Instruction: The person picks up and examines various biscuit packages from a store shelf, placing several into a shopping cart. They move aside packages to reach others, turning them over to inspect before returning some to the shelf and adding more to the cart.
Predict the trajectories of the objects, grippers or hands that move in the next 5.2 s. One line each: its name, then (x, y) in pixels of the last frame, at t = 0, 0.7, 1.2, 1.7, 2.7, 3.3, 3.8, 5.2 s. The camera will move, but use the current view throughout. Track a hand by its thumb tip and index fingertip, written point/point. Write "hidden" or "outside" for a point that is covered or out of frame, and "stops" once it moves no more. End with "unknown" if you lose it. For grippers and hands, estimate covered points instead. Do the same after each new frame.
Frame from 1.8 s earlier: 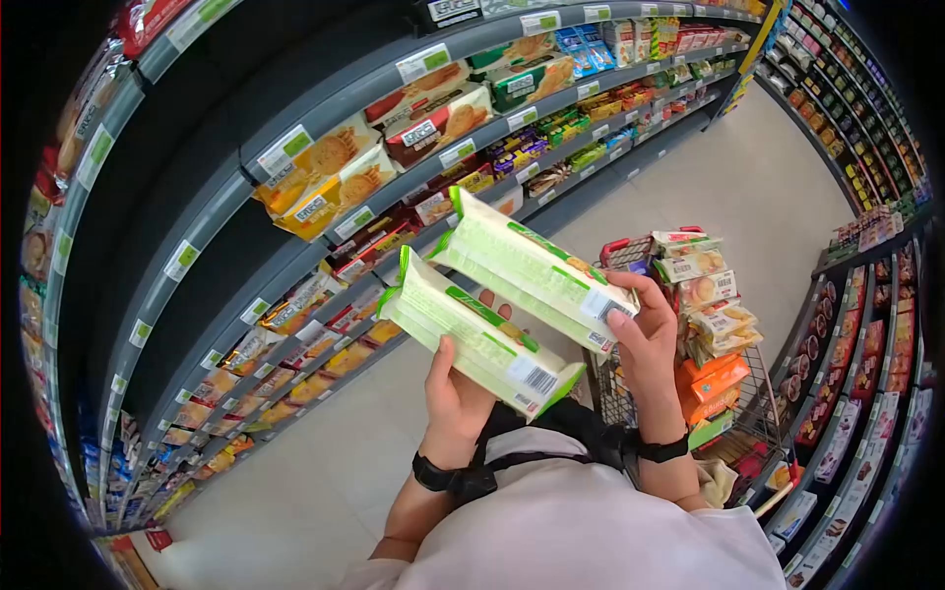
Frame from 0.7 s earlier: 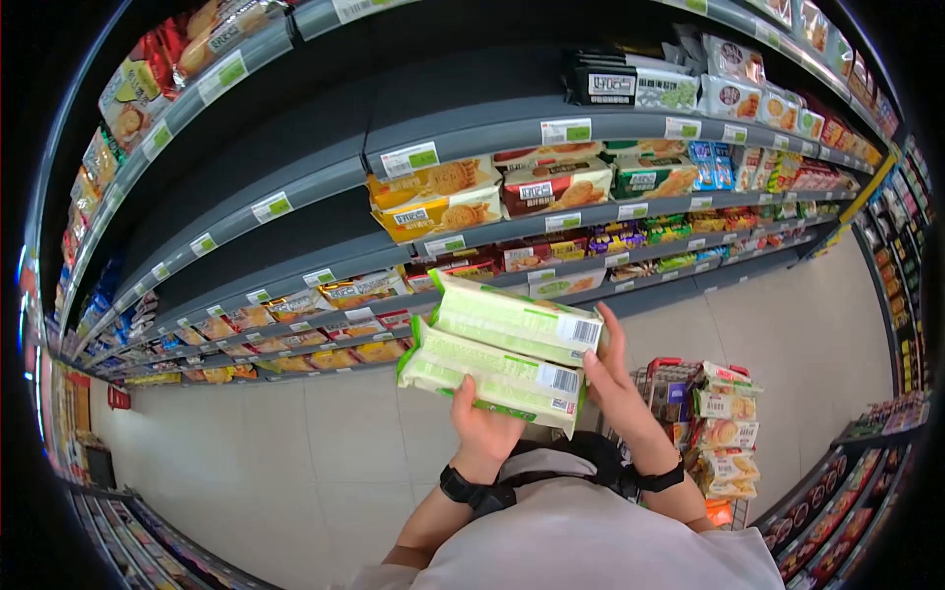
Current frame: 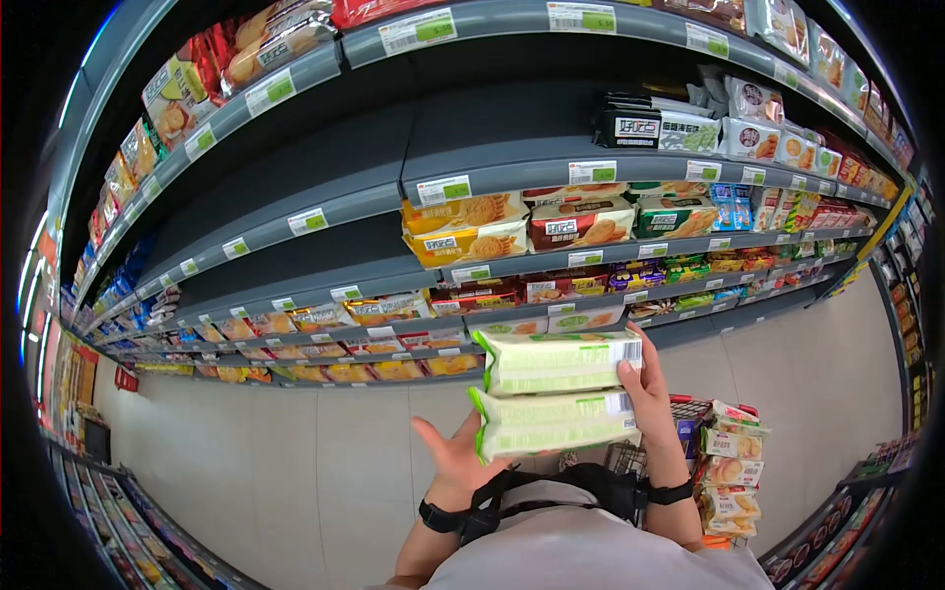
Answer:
cream and green vegetable biscuit pack: (554, 422) (586, 425) (588, 419) (585, 417) (588, 419) (592, 426) (589, 436) (625, 430)
cream and green vegetable biscuit pack: (560, 361) (588, 369) (585, 362) (588, 361) (589, 383) (592, 394) (588, 410) (627, 406)
left hand: (421, 415)/(507, 386) (526, 381)/(530, 373) (522, 379)/(523, 370) (531, 370)/(532, 365) (552, 385)/(550, 392) (561, 393)/(558, 399) (563, 407)/(558, 414) (601, 398)/(595, 403)
right hand: (623, 362)/(629, 327) (648, 376)/(668, 335) (661, 376)/(662, 344) (637, 379)/(651, 346) (625, 389)/(624, 381) (625, 400)/(624, 395) (617, 416)/(617, 414) (651, 416)/(651, 415)

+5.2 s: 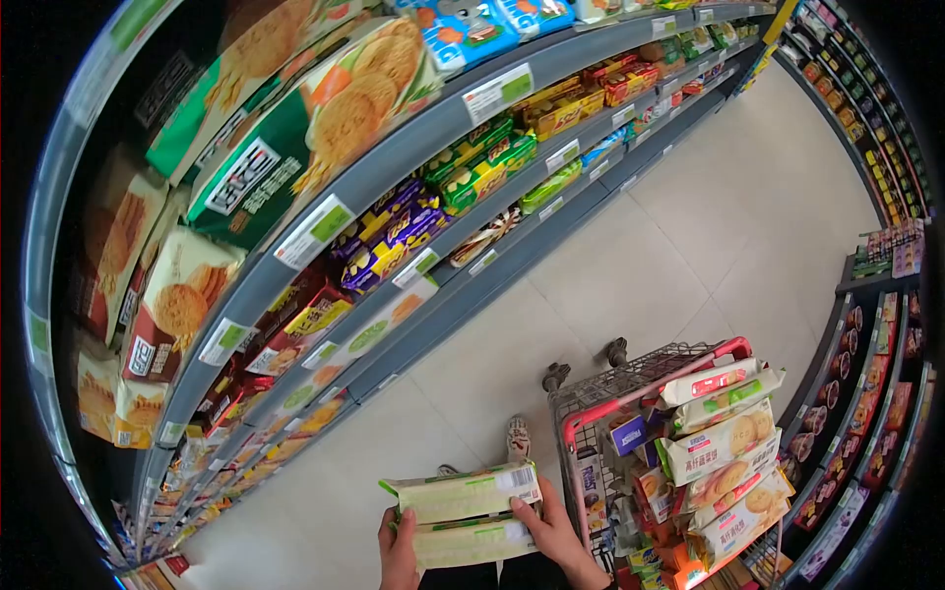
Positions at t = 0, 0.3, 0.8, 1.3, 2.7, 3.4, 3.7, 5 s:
cream and green vegetable biscuit pack: (472, 544) (493, 537) (474, 584) outside outside (672, 386) (693, 354) (678, 378)
cream and green vegetable biscuit pack: (465, 496) (486, 487) (459, 522) (286, 579) (483, 574) (656, 273) (668, 256) (632, 249)
left hand: (409, 514)/(413, 508) (435, 507)/(433, 499) (388, 557)/(395, 541) outside/(249, 550) outside/(322, 539) (587, 282)/(559, 280) (630, 261)/(547, 272) (532, 297)/(513, 304)
right hand: (513, 501)/(525, 475) (534, 493)/(544, 468) (530, 528)/(541, 485) outside outside/(634, 519) (731, 300)/(705, 285) (750, 281)/(718, 271) (747, 248)/(702, 239)

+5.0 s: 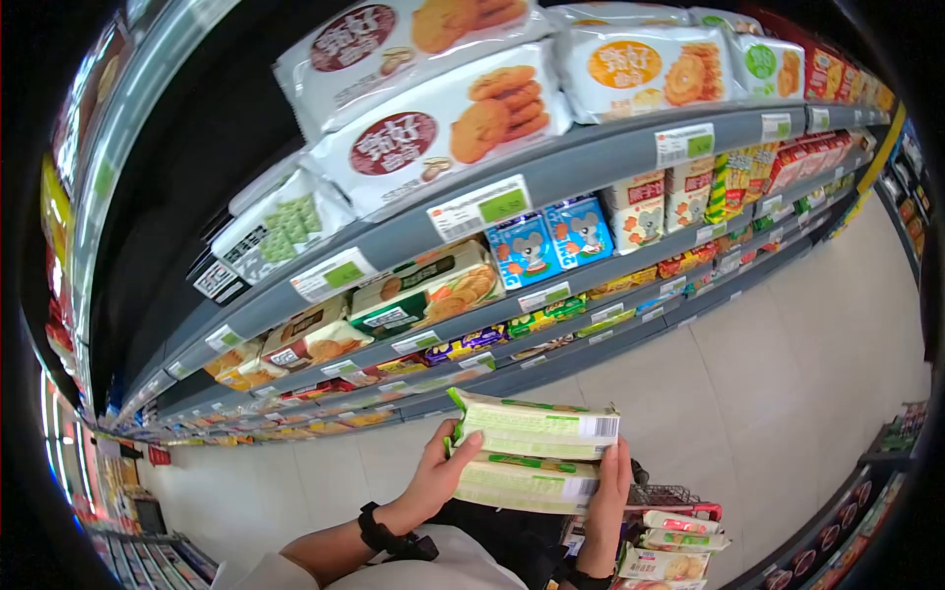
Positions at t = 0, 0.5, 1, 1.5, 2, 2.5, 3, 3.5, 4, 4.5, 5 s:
cream and green vegetable biscuit pack: (529, 484) (487, 484) (444, 481) (449, 484) (442, 484) (405, 471) (246, 443) (241, 400) (288, 380) (307, 381) (343, 410)
cream and green vegetable biscuit pack: (537, 428) (487, 423) (436, 412) (444, 415) (440, 412) (405, 398) (256, 494) (263, 462) (306, 473) (312, 467) (360, 484)
left hand: (476, 434)/(480, 429) (419, 438)/(429, 425) (363, 432)/(376, 410) (362, 432)/(378, 408) (365, 433)/(375, 408) (327, 415)/(345, 393) (180, 452)/(289, 408) (208, 465)/(268, 382) (284, 500)/(306, 434) (271, 478)/(312, 416) (277, 451)/(290, 382)
right hand: (614, 447)/(604, 430) (581, 432)/(572, 414) (537, 428)/(534, 396) (546, 454)/(547, 397) (528, 434)/(541, 395) (482, 435)/(511, 388) (344, 575)/(304, 581) (316, 559)/(312, 414) (367, 445)/(391, 387) (379, 445)/(398, 365) (441, 426)/(451, 359)

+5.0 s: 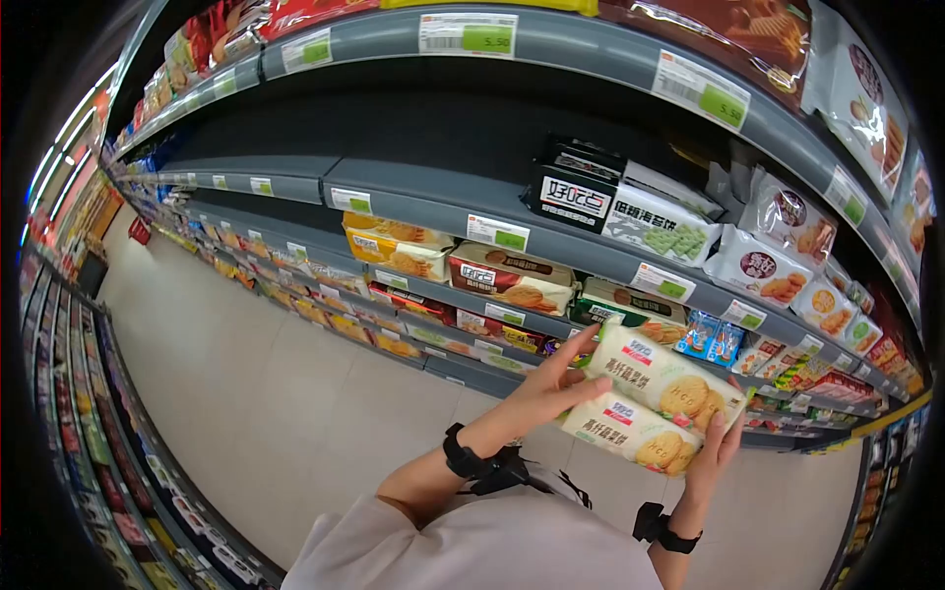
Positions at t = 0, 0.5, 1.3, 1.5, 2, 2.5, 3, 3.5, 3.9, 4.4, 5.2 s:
cream and green vegetable biscuit pack: (666, 379) (520, 371) (332, 307) (327, 306) (315, 301) (308, 292) (322, 294) (363, 298) (387, 298) (383, 285) (386, 275)
cream and green vegetable biscuit pack: (631, 432) (506, 426) (314, 352) (309, 353) (299, 347) (293, 339) (304, 342) (343, 351) (377, 352) (371, 339) (364, 337)
left hand: (605, 384)/(598, 330) (465, 391)/(449, 352) (281, 296)/(300, 288) (275, 297)/(293, 289) (270, 292)/(286, 289) (265, 287)/(280, 280) (273, 287)/(289, 283) (301, 291)/(319, 287) (318, 291)/(332, 285) (318, 285)/(332, 279) (318, 271)/(334, 258)
right hand: (722, 412)/(730, 383) (592, 377)/(593, 355) (376, 322)/(401, 312) (374, 320)/(398, 313) (354, 318)/(371, 312) (340, 316)/(360, 302) (347, 320)/(364, 304) (407, 323)/(415, 309) (496, 299)/(513, 250) (434, 304)/(449, 285) (451, 286)/(466, 263)

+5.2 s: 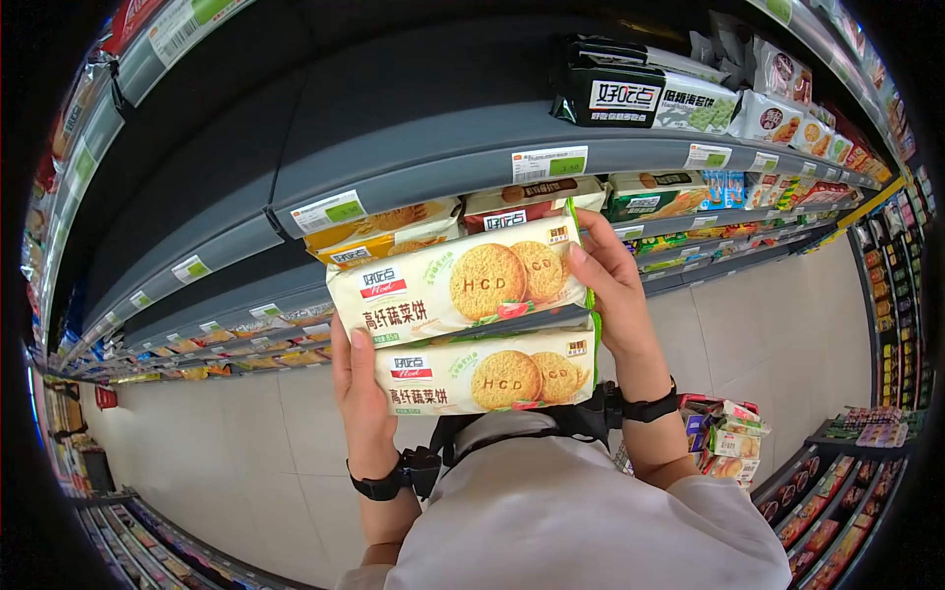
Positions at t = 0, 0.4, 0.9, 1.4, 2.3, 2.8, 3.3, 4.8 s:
cream and green vegetable biscuit pack: (459, 280) (452, 284) (439, 285) (434, 312) (369, 370) (375, 364) (373, 361) (336, 356)
cream and green vegetable biscuit pack: (486, 372) (475, 376) (471, 355) (447, 383) (393, 425) (398, 422) (396, 418) (358, 417)
left hand: (354, 331)/(352, 299) (344, 333)/(349, 301) (348, 325)/(346, 298) (325, 339)/(359, 308) (324, 404)/(331, 378) (324, 404)/(332, 375) (327, 400)/(331, 370) (284, 388)/(305, 362)
right hand: (570, 252)/(558, 214) (562, 253)/(547, 222) (542, 274)/(540, 234) (520, 306)/(530, 271) (427, 349)/(429, 326) (442, 346)/(442, 321) (440, 343)/(442, 322) (392, 341)/(401, 306)

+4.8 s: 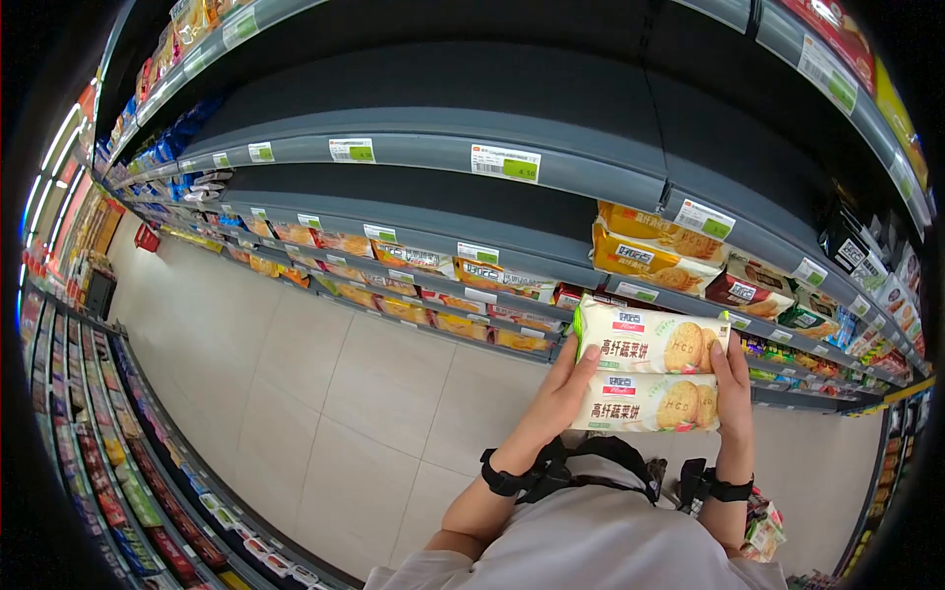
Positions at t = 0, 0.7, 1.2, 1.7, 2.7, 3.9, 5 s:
cream and green vegetable biscuit pack: (645, 403) (642, 405) (642, 401) (639, 399) (637, 403) (647, 402) (666, 403)
left hand: (594, 349)/(591, 330) (569, 345)/(579, 328) (587, 352)/(584, 327) (585, 351)/(581, 329) (580, 356)/(574, 329) (577, 364)/(577, 331) (600, 368)/(596, 335)

